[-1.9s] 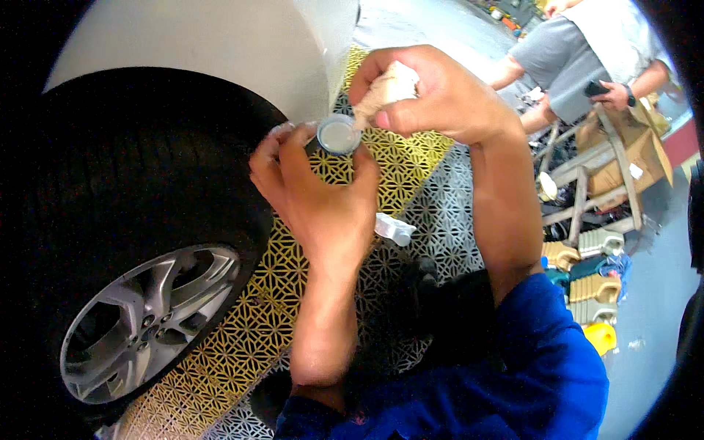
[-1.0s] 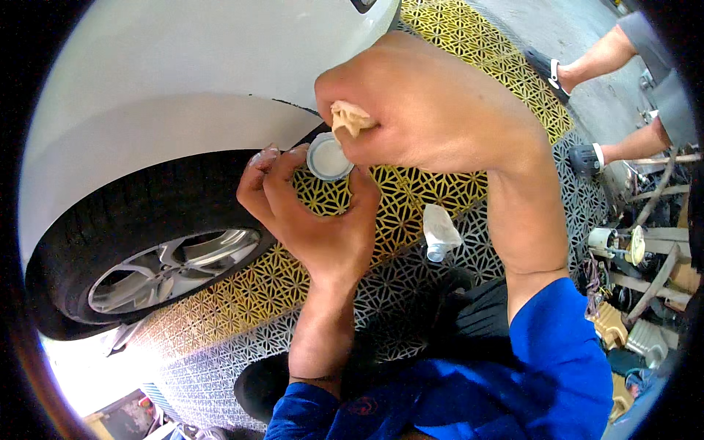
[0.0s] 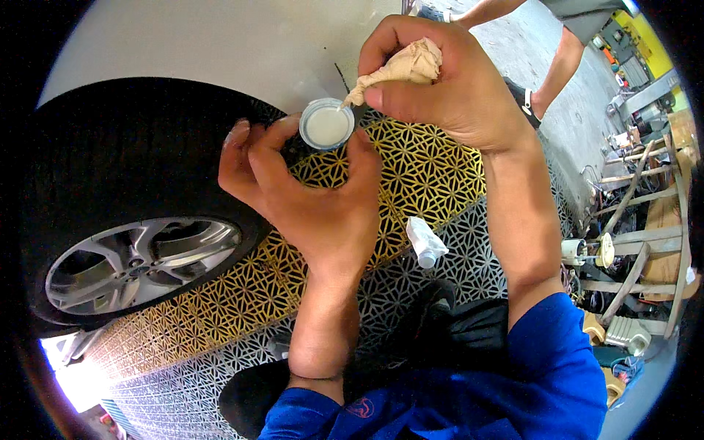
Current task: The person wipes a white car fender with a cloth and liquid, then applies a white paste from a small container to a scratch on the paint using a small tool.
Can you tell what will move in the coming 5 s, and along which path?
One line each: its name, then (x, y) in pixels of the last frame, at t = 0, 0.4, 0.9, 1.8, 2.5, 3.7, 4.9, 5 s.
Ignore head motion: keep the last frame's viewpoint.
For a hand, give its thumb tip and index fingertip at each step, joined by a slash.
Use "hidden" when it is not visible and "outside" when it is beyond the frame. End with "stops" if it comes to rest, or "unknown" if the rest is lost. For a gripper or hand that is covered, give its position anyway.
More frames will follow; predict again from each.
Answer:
small blue cap of white paste: (327, 124) (315, 129) (322, 133) (321, 133) (322, 135) (330, 136) stops
twisted beige cloth applicator: (398, 69) (398, 55) (389, 46) (386, 48) (386, 47) (406, 95) (410, 78) (399, 72)
left hand: (347, 137)/(295, 119) (342, 139)/(286, 125) (347, 140)/(276, 121) (348, 143)/(290, 126) (349, 144)/(292, 127) (353, 148)/(304, 126) (362, 143)/(316, 130) (360, 145)/(317, 132)
right hand: (360, 103)/(369, 81) (364, 77)/(368, 60) (346, 52)/(362, 44) (347, 53)/(361, 45) (344, 50)/(360, 47) (381, 121)/(380, 102) (374, 95)/(385, 85) (365, 83)/(376, 77)

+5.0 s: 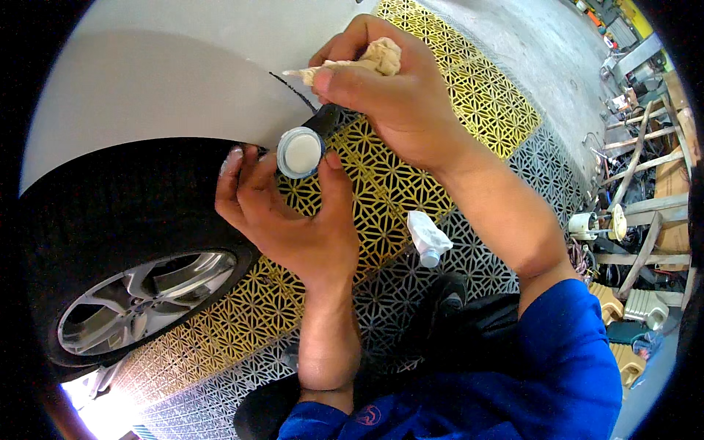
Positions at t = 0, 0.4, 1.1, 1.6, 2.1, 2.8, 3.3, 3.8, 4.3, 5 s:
twisted beige cloth applicator: (357, 65) (346, 66) (344, 64) (342, 64) (344, 65) (343, 65) (343, 63) (365, 95) (349, 98) (347, 61)
left hand: (329, 156)/(278, 150) (327, 157)/(275, 149) (326, 155)/(274, 152) (327, 159)/(277, 152) (322, 156)/(258, 150) (325, 157)/(273, 152) (326, 157)/(275, 152) (329, 158)/(269, 148) (331, 155)/(279, 145) (329, 159)/(279, 153)
right hand: (316, 86)/(332, 75) (295, 85)/(315, 80) (295, 83)/(318, 78) (297, 72)/(315, 75) (299, 70)/(320, 76) (295, 71)/(316, 76) (294, 85)/(316, 80) (327, 140)/(340, 113) (331, 140)/(337, 117) (310, 70)/(314, 73)

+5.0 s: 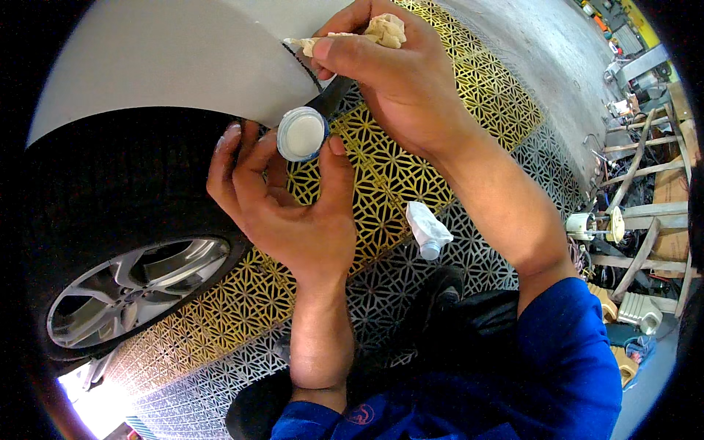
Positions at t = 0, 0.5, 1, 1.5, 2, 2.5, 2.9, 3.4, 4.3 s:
twisted beige cloth applicator: (361, 35) (356, 33) (359, 35) (357, 35) (361, 36) (392, 44) (350, 101) (381, 62) (356, 38)
right hand: (320, 42)/(323, 47) (307, 34)/(317, 46) (304, 38)/(318, 49) (304, 41)/(320, 51) (312, 41)/(323, 48) (323, 76)/(335, 72) (336, 136)/(330, 114) (347, 100)/(347, 87) (310, 44)/(319, 51)

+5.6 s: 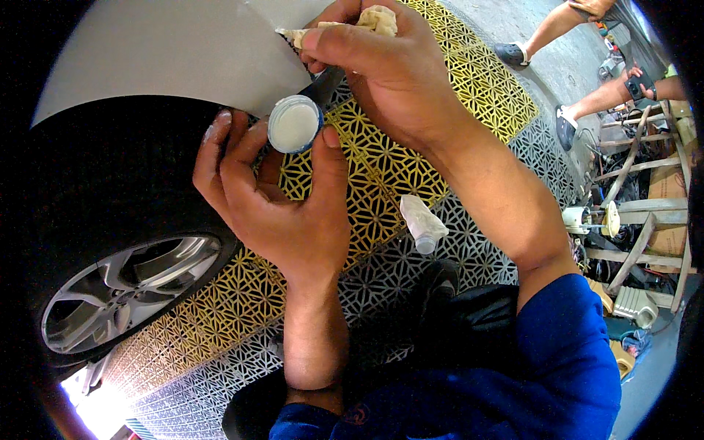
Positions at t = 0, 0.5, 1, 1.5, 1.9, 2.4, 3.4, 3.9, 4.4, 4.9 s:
small blue cap of white paste: (295, 124) (293, 125) (307, 129) (306, 130) (300, 130) (299, 131) (298, 130) (297, 130) (296, 128) (302, 138)
twisted beige cloth applicator: (352, 26) (353, 26) (351, 87) (354, 76) (357, 28) (352, 22) (354, 25) (354, 26) (373, 19) (336, 100)
left hand: (327, 129)/(268, 117) (328, 132)/(267, 121) (332, 136)/(264, 115) (331, 140)/(274, 119) (332, 137)/(273, 124) (331, 138)/(272, 125) (330, 134)/(271, 124) (333, 134)/(270, 122) (326, 136)/(272, 125) (326, 149)/(265, 130)
right hand: (305, 26)/(312, 41) (307, 26)/(316, 36) (326, 113)/(322, 88) (325, 127)/(331, 99) (324, 35)/(326, 45) (301, 28)/(314, 36) (303, 30)/(315, 37) (306, 31)/(314, 39) (319, 29)/(333, 35) (322, 134)/(324, 112)

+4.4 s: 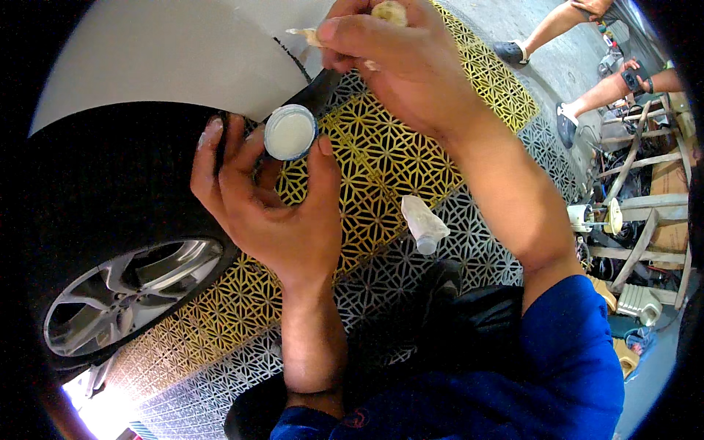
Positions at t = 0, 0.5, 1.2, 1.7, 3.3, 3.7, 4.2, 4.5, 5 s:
twisted beige cloth applicator: (363, 20) (329, 103) (347, 35) (335, 27) (340, 30) (339, 31) (340, 31) (343, 30) (328, 106)
right hand: (309, 32)/(323, 38) (315, 137)/(318, 115) (309, 68)/(316, 68) (293, 46)/(302, 45) (298, 36)/(304, 43) (297, 35)/(304, 41) (300, 34)/(302, 41) (298, 34)/(306, 41) (308, 127)/(303, 106)

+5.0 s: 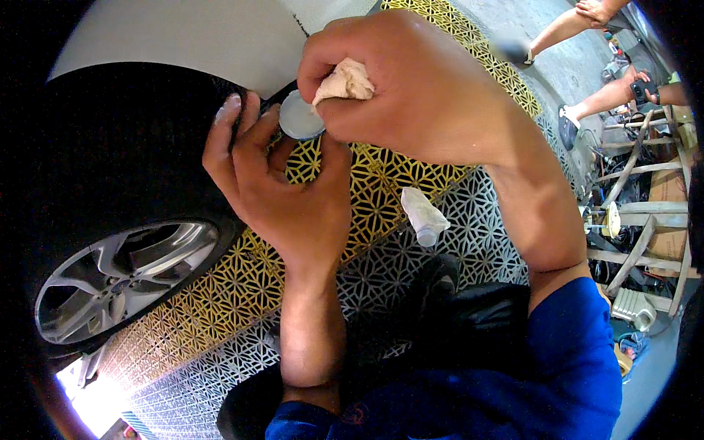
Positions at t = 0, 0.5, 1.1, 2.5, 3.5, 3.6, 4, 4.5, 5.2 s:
twisted beige cloth applicator: (342, 84) (368, 56) (369, 4) (362, 10) (360, 12) (360, 11) (364, 11) (365, 11) (339, 80)
left hand: (331, 129)/(278, 108) (335, 123)/(280, 106) (330, 125)/(278, 111) (328, 120)/(275, 106) (328, 122)/(273, 106) (329, 123)/(274, 107) (329, 123)/(277, 109) (329, 122)/(257, 102) (338, 129)/(283, 109)
right hand: (321, 103)/(316, 82) (340, 101)/(342, 85) (325, 5)/(330, 14) (311, 15)/(322, 22) (313, 19)/(323, 23) (311, 17)/(322, 23) (317, 17)/(327, 21) (319, 18)/(330, 23) (325, 121)/(334, 104)

